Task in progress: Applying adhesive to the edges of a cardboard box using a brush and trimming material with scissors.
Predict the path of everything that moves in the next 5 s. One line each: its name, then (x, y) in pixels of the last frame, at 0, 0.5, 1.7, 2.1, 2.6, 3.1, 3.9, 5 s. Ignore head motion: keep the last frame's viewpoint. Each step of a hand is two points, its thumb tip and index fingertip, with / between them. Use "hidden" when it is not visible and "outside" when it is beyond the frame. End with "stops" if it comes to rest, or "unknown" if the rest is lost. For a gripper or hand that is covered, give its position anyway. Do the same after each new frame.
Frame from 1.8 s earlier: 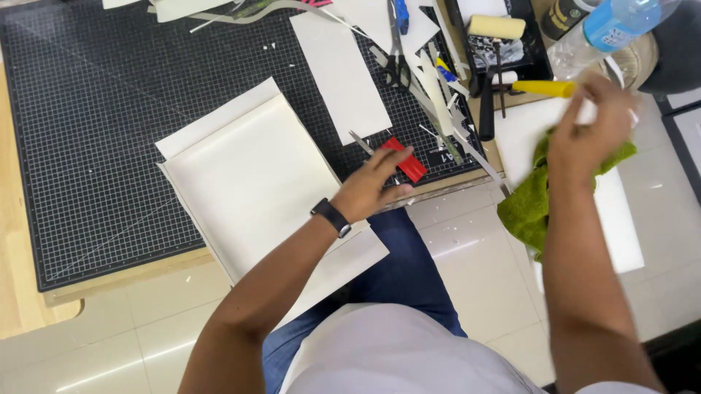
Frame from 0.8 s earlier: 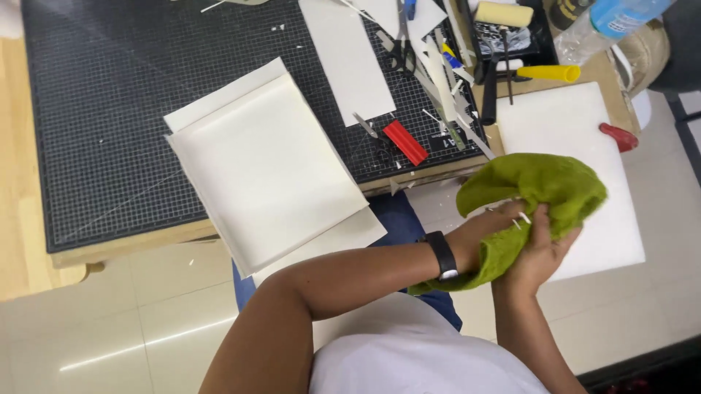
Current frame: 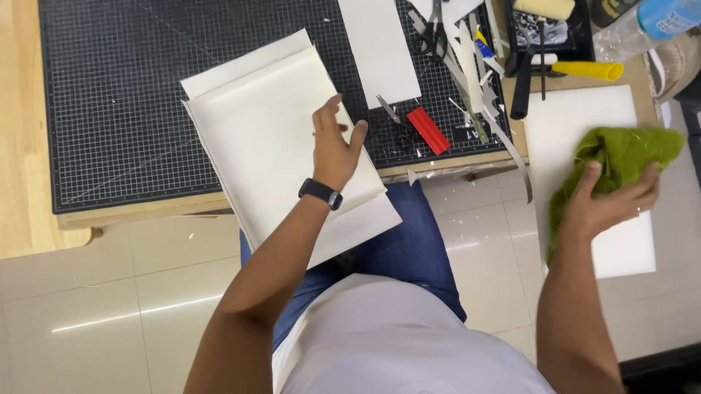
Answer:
white cardboard box: (283, 148) (257, 144) (253, 136) (248, 134) (249, 125) (250, 115) (247, 107) (121, 61)
green towel: (613, 170) (596, 182) stops
red plastic squeegee: (428, 130) (425, 122) (319, 54) (312, 108) (330, 128) (324, 177) (427, 115) (440, 99)
left hand: (365, 121)/(345, 98) (330, 148)/(306, 96) (324, 115)/(307, 94) (324, 131)/(306, 114) (330, 162)/(310, 134) (333, 143)/(305, 111) (329, 137)/(311, 116) (172, 69)/(160, 66)
right hand: (586, 157)/(642, 162) (420, 131)/(437, 110) (335, 65)/(319, 45) (329, 113)/(311, 94) (343, 142)/(331, 118) (342, 177)/(322, 164) (429, 126)/(441, 97) (413, 126)/(428, 125)

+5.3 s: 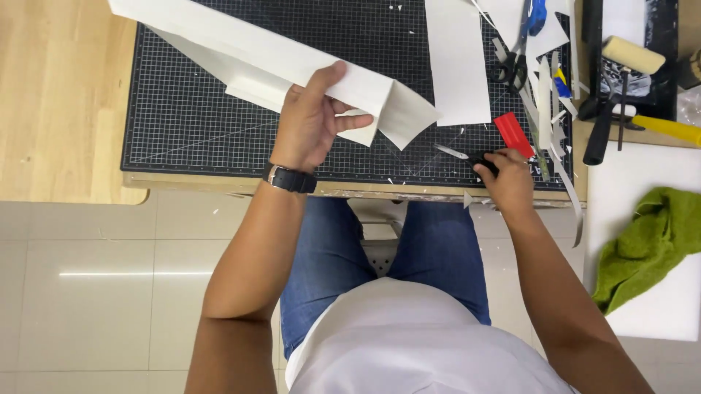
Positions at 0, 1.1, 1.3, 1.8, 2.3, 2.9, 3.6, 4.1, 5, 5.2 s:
white cardboard box: (263, 63) (326, 143) (327, 145) (327, 147) (326, 146) stops
small black-handled scissors: (469, 159) (475, 190) stops
left hand: (342, 69)/(354, 73) (448, 129)/(438, 113) (447, 131)/(437, 115) (446, 134)/(437, 119) stops
right hand: (475, 165)/(486, 154) (460, 214)/(454, 213) (455, 211)/(449, 214) (458, 207)/(454, 216) (461, 207)/(457, 222) (462, 206)/(456, 223) (459, 208)/(456, 223) stops

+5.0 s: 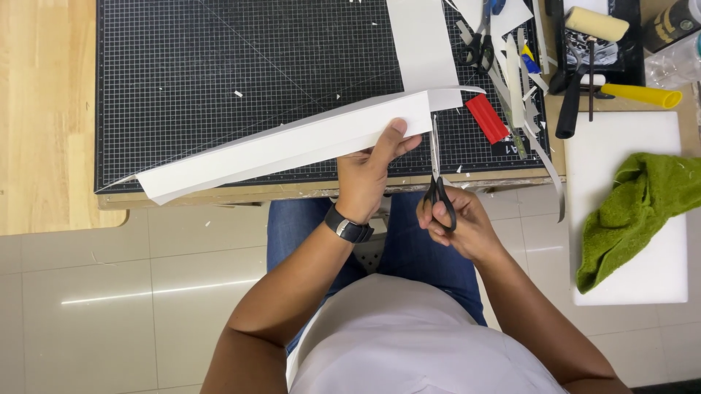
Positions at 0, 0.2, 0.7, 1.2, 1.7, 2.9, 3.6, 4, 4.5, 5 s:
white cardboard box: (285, 146) (284, 146) (283, 144) (282, 140) (262, 104) (260, 99) (319, 109) (320, 120) stops
small black-handled scissors: (436, 177) (435, 177) (435, 176) (447, 169) (464, 32) (458, 27) (316, 217) (313, 225) (317, 224) (352, 231)
left hand: (402, 127)/(396, 115) (402, 126)/(397, 115) (401, 125)/(397, 114) (398, 120)/(391, 108) (380, 70)/(387, 70) (138, 124)/(116, 65) (247, 192)/(235, 174) (259, 207)/(244, 182) (259, 213)/(248, 189) (253, 212)/(245, 189)
right hand: (432, 199)/(427, 218) (431, 199)/(426, 218) (429, 200)/(428, 220) (434, 189)/(437, 202) (444, 78)/(427, 68) (429, 76)/(418, 17) (321, 247)/(323, 249) (318, 258)/(320, 261) (325, 258)/(331, 262) (346, 253)/(359, 244)

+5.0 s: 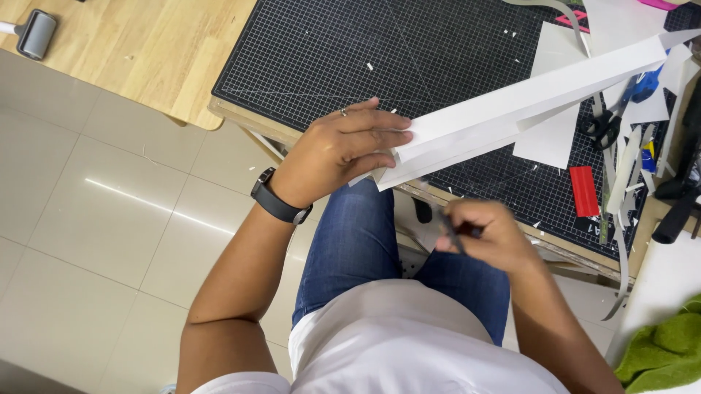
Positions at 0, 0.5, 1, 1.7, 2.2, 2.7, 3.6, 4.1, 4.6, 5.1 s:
white cardboard box: (517, 113) (522, 108) (526, 110) (524, 108) (529, 107) (530, 111) (468, 95) (454, 96) (453, 104) (452, 105)
small black-handled scissors: (447, 224) (495, 129) (501, 124) (497, 124) (498, 123) (499, 127) (685, 97) (600, 190) (569, 205) (564, 205)
left hand: (401, 162)/(412, 139) (388, 141)/(401, 118) (347, 84)/(346, 60) (389, 156)/(389, 158) (400, 138)/(409, 144) (433, 140)/(432, 87) (552, 189)/(551, 157) (597, 120)/(585, 117) (597, 134)/(581, 132) (590, 136)/(579, 134)
right hand: (434, 241)/(446, 239) (456, 161)/(461, 161) (463, 157)/(468, 162) (461, 158)/(464, 162) (464, 155)/(464, 149) (467, 161)/(466, 160) (640, 128)/(621, 106) (573, 203)/(563, 211) (554, 218)/(534, 232) (552, 221)/(531, 236)

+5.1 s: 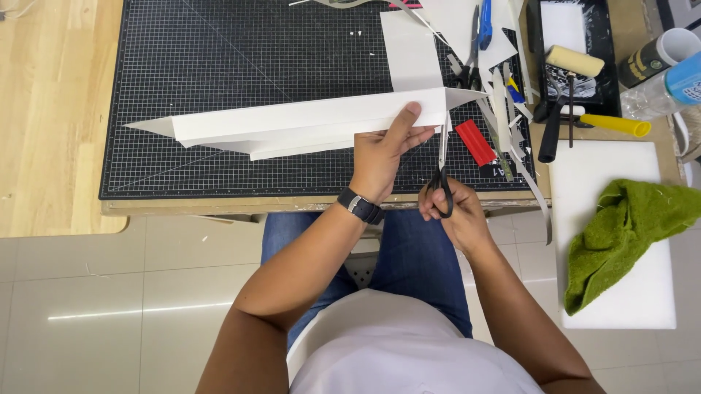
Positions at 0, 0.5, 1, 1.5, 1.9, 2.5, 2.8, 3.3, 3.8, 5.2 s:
white cardboard box: (309, 123) (309, 123) (309, 122) (272, 100) (232, 110) (283, 147) stops
small black-handled scissors: (440, 169) (442, 171) (440, 171) (494, 157) (442, 155) (438, 148) stops
yellow-handled roller: (606, 121) (606, 121) (606, 121) (606, 121) (606, 121) (606, 121) (603, 115) (605, 104) (619, 101) (658, 93)
black-handled roller: (553, 109) (553, 109) (553, 109) (553, 109) (553, 109) (553, 109) (553, 109) (553, 109) (563, 101) (568, 99)
thin dark brush: (571, 112) (571, 112) (571, 112) (571, 112) (571, 112) (571, 112) (571, 112) (571, 112) (571, 112) (605, 117)
left hand: (417, 108)/(417, 106) (418, 111)/(415, 110) (417, 111)/(415, 109) (341, 61)/(345, 65) (317, 130)/(306, 152) (352, 138)/(350, 128) (373, 144)/(364, 114) (407, 130)/(400, 101) (535, 150)/(558, 146) (552, 148)/(565, 130)
right hand: (433, 188)/(426, 208) (435, 190)/(428, 210) (430, 189)/(426, 210) (474, 171)/(471, 181) (444, 173)/(449, 168) (577, 105)/(590, 102) (600, 123)/(609, 116) (601, 111)/(605, 108) (610, 112)/(610, 108) (629, 148)/(648, 133)

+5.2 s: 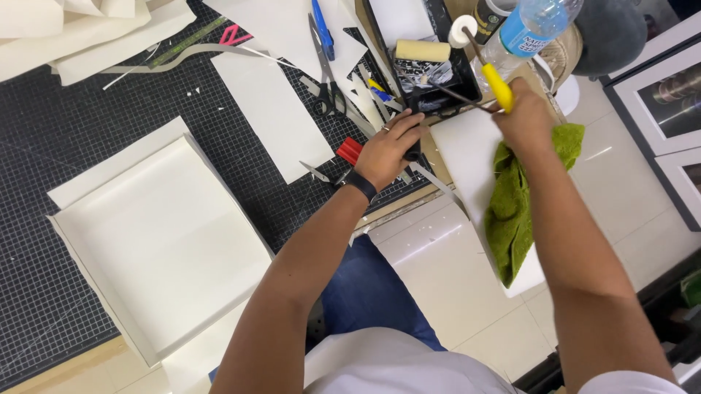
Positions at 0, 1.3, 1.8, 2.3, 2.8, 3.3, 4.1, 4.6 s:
yellow-handled roller: (487, 71) (456, 86) (490, 82) (497, 65) (474, 68) (535, 59) (545, 68) (605, 60)
black-handled roller: (412, 104) (415, 107) (435, 131) (438, 134) (438, 135) (448, 118) (464, 140) (479, 127)
thin dark brush: (460, 97) (481, 94) (465, 104) (460, 104) (455, 102) (489, 85) (477, 82) (518, 67)
left hand: (423, 150)/(425, 131) (421, 149)/(435, 122) (437, 187)/(459, 156) (443, 184)/(462, 159) (445, 183)/(461, 163) (464, 152)/(477, 130) (486, 174)/(491, 149) (507, 156)/(508, 134)
right hand: (494, 118)/(503, 98) (445, 110)/(465, 107) (481, 99)/(496, 107) (481, 88)/(493, 97) (473, 86)/(487, 95) (518, 64)/(525, 76) (504, 72)/(516, 85) (550, 59)/(564, 78)

